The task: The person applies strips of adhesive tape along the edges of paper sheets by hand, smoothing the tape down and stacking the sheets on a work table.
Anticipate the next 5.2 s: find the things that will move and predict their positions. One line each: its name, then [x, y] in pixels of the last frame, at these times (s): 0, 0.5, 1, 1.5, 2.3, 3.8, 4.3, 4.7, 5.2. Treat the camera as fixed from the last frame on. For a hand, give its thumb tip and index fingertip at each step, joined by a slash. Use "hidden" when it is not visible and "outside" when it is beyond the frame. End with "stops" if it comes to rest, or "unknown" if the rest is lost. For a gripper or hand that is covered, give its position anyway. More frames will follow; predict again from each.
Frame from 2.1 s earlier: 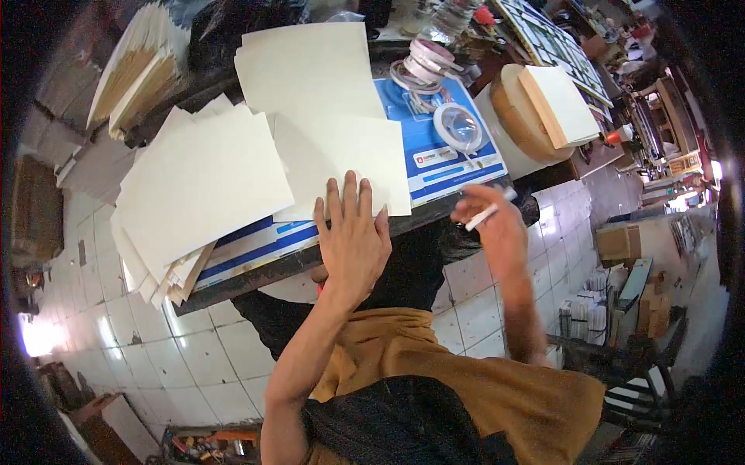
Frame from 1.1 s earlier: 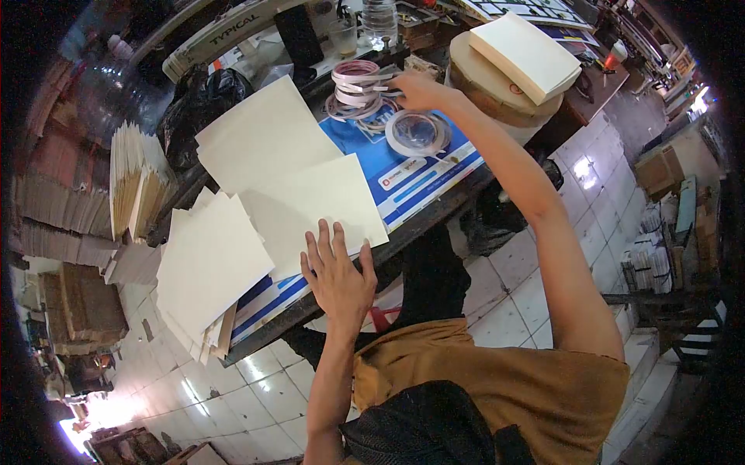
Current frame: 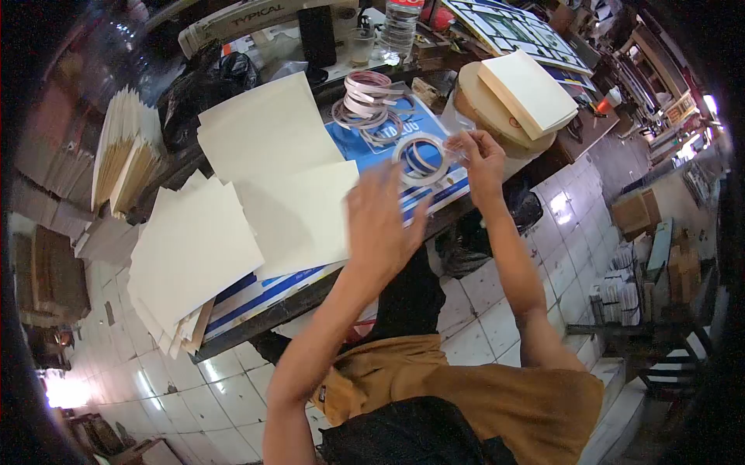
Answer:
white adhesive tape roll: [420, 159] [472, 222] [370, 310] [421, 188] [420, 189] [325, 365] [417, 145] [363, 167] [361, 165]
clear plastic wrapper: [442, 151] [535, 178] [437, 258] hidden hidden hidden hidden hidden hidden
left hand: [424, 203]/[398, 164] [467, 263]/[469, 246] [383, 346]/[378, 332] [442, 211]/[438, 202] [442, 209]/[435, 202] [315, 373]/[317, 374] [458, 165]/[447, 160] [391, 188]/[372, 171] [383, 183]/[353, 167]
right hand: [461, 135]/[456, 137] [560, 172]/[554, 169] [434, 254]/[431, 251] [512, 198]/[524, 202] [536, 216]/[543, 222] [435, 193]/[466, 166] [453, 197]/[463, 169] [526, 204]/[525, 201] [495, 167]/[496, 166]

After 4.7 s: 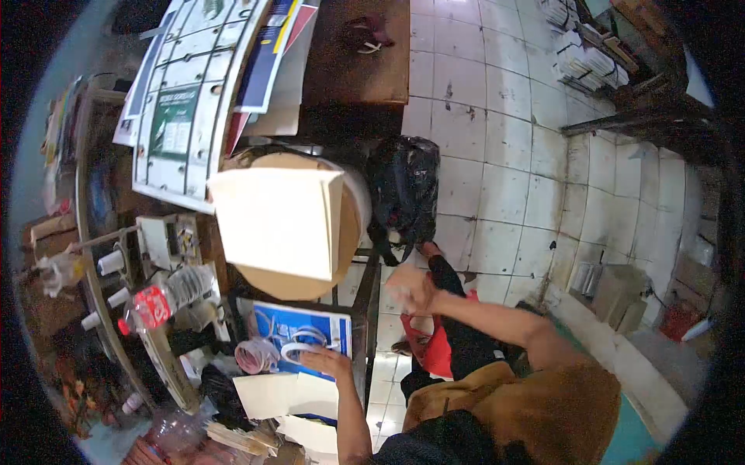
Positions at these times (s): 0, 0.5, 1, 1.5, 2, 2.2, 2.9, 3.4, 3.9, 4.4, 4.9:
white adhesive tape roll: [302, 353] [301, 362] [303, 367] [303, 356] [304, 352] [304, 352] [295, 354] [359, 427] [394, 407] [406, 437] [405, 445]
plastic-wrapped pack of tape rolls: hidden hidden hidden [360, 128] [346, 56] [350, 54] [357, 69] stops
red plastic stool: [431, 343] [431, 343] [431, 343] [431, 343] [431, 343] [431, 343] [431, 343] [417, 336] hidden hidden hidden
left hand: [322, 344]/[306, 349] [317, 357]/[300, 362] [322, 359]/[305, 364] [319, 347]/[307, 349] [323, 346]/[309, 348] [322, 346]/[310, 347] [315, 351]/[305, 353] [367, 435]/[368, 423] [395, 421]/[388, 418] [407, 441]/[400, 446] [406, 445]/[400, 449]
right hand: [392, 296]/[390, 288] [352, 153]/[352, 146] [349, 147]/[351, 144] [381, 109]/[377, 113] [403, 13]/[390, 21] [395, 25]/[389, 29] [376, 310]/[368, 299] [407, 371]/[406, 362] [396, 394]/[378, 387] [412, 428]/[404, 431] [411, 441]/[403, 443]

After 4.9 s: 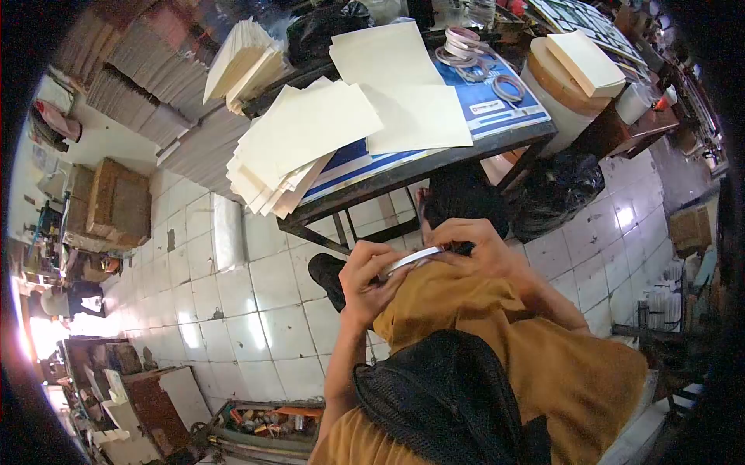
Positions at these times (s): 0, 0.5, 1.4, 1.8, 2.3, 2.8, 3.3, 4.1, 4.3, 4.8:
white adhesive tape roll: [414, 257] [473, 198] [456, 183] [500, 145] [505, 137] [519, 141] [502, 162] [508, 126] [501, 129] [499, 128]
cream paper sheet: [317, 124] [317, 124] [317, 124] [409, 106] [420, 110] [428, 106] stops
left hand: [408, 263]/[401, 251] [458, 208]/[453, 181] [425, 226]/[425, 214] [368, 137]/[378, 108] [446, 132]/[420, 99] [459, 154]/[437, 107] [479, 181]/[477, 171] [459, 168]/[449, 137] [460, 172]/[446, 140] [464, 169]/[453, 138]
right hand: [435, 260]/[429, 243] [480, 210]/[477, 192] [433, 198]/[423, 192] [493, 141]/[480, 133] [533, 121]/[501, 103] [552, 129]/[517, 109] [482, 171]/[473, 151] [474, 131]/[479, 105] [467, 134]/[469, 108] [467, 132]/[465, 108]

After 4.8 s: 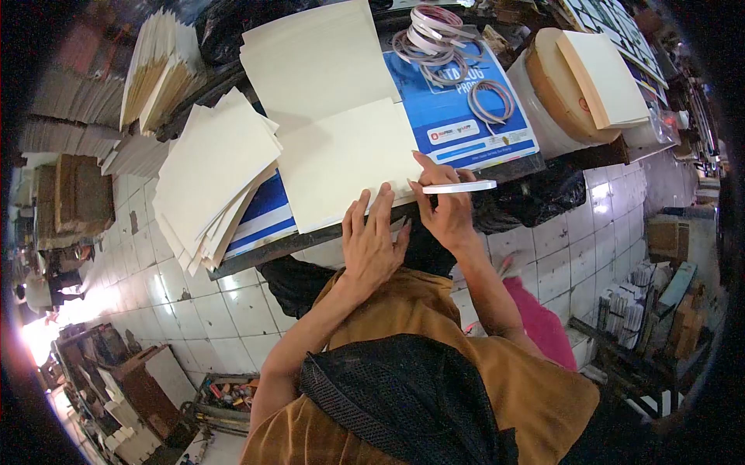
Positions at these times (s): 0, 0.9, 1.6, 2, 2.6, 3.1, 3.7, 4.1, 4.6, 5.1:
white adhesive tape roll: [460, 187] [478, 190] [495, 226] [534, 232] [532, 238] [527, 230] [440, 212] [381, 218] [379, 221] [468, 189]
cream paper sheet: [359, 181] [359, 181] [359, 181] [359, 181] [359, 181] [359, 181] [364, 158] stops
cream paper sheet: [348, 163] [348, 163] [348, 163] [357, 166] [355, 163] [191, 127] [215, 169] stops
left hand: [405, 227]/[394, 191] [411, 213]/[400, 195] [420, 186]/[398, 167] [400, 209]/[380, 166] [375, 210]/[387, 175] [212, 192]/[215, 160] [377, 206]/[348, 162] [351, 249]/[310, 217] [346, 250]/[320, 221] [349, 244]/[329, 222]
right hand: [414, 184]/[416, 153] [435, 177]/[436, 156] [446, 202]/[449, 193] [503, 202]/[514, 197] [503, 210]/[517, 202] [498, 205]/[510, 195] [391, 207]/[407, 167] [335, 226]/[327, 187] [339, 224]/[325, 189] [419, 186]/[432, 159]

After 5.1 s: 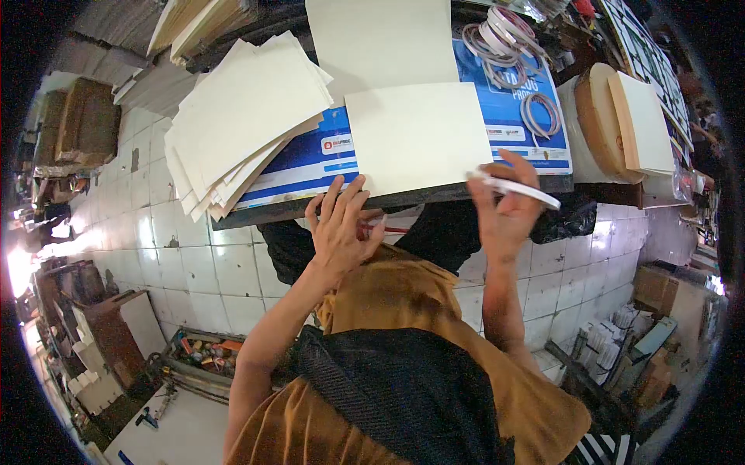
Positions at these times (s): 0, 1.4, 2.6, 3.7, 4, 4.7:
white adhesive tape roll: [521, 191] [524, 186] [510, 211] [551, 253] [551, 249] [427, 193]
cream paper sheet: [418, 137] [418, 137] [390, 134] [240, 105] [250, 104] [250, 104]
cream paper sheet: [382, 41] [382, 41] [382, 41] [382, 41] [406, 75] [411, 133]
left hand: [377, 219]/[364, 191] [374, 217]/[367, 196] [438, 194]/[419, 157] [363, 110]/[345, 70] [431, 112]/[425, 74] [372, 224]/[356, 188]
right hand: [474, 176]/[493, 153] [483, 169]/[491, 157] [466, 198]/[481, 185] [529, 227]/[542, 223] [523, 223]/[544, 216] [378, 193]/[379, 165]

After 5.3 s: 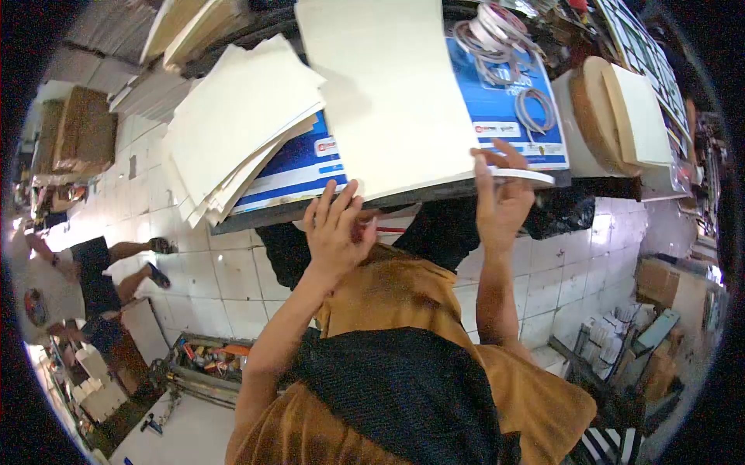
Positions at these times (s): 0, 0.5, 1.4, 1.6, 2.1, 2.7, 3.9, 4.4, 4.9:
white adhesive tape roll: [519, 176] [524, 175] [497, 198] [514, 208] [552, 252] [568, 253] [413, 192] [413, 191] [527, 187]
cream paper sheet: [402, 134] [402, 134] [413, 112] [413, 115] [414, 128] [247, 111] stops
left hand: [369, 220]/[358, 199] [366, 217]/[358, 201] [432, 178]/[430, 141] [441, 181]/[431, 142] [453, 210]/[440, 159] [289, 132]/[281, 111] [365, 222]/[338, 190] [362, 221]/[347, 196] [358, 215]/[349, 205]
right hand: [470, 164]/[483, 149] [487, 156]/[493, 145] [457, 183]/[471, 168] [470, 189]/[486, 174] [518, 224]/[525, 223] [547, 222]/[561, 219] [364, 197]/[364, 170] [365, 195]/[364, 170] [489, 171]/[499, 158]

